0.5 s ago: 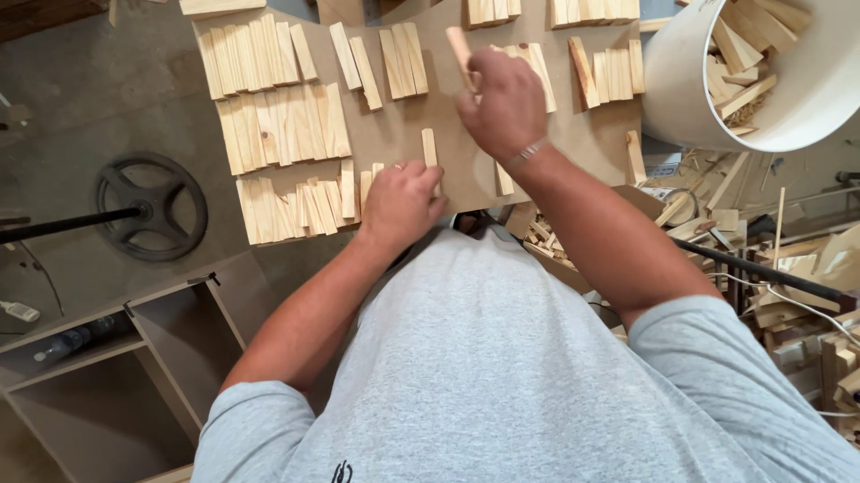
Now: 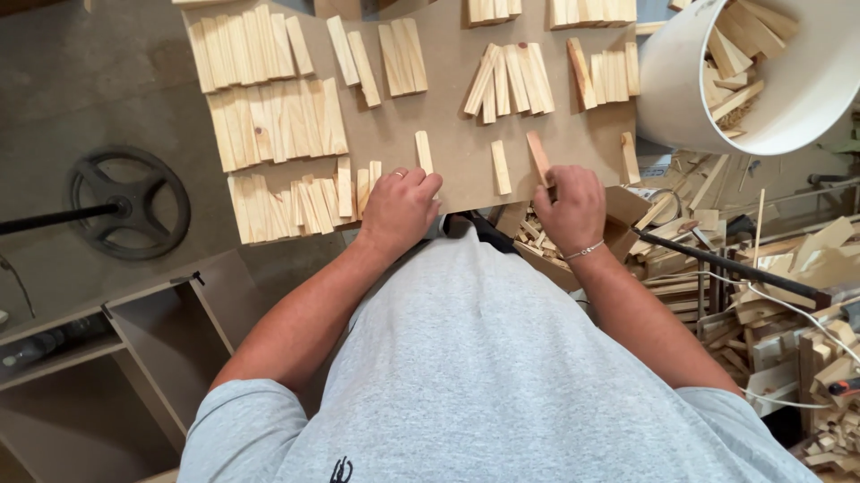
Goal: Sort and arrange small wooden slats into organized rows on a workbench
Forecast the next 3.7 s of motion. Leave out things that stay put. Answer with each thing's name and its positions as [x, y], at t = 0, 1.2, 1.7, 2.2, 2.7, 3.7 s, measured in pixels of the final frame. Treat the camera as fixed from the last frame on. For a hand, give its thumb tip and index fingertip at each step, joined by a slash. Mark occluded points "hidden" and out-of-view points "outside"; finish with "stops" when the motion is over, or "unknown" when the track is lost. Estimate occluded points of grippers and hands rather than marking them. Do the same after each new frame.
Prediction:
pale wooden slat: [501, 166] [464, 170] stops
longer pale wooden slat: [480, 79] [480, 79] [483, 78] [469, 96] [473, 94] [474, 90]
left hand: [436, 205]/[432, 191] [444, 202]/[437, 193] [479, 122]/[469, 108] [457, 122]/[455, 115] [462, 117]/[463, 118] [470, 122]/[459, 112]
right hand: [540, 190]/[548, 181] [472, 196]/[480, 179] [476, 132]/[492, 118] [475, 149]/[476, 131] [486, 155]/[478, 136] [483, 165]/[477, 147]

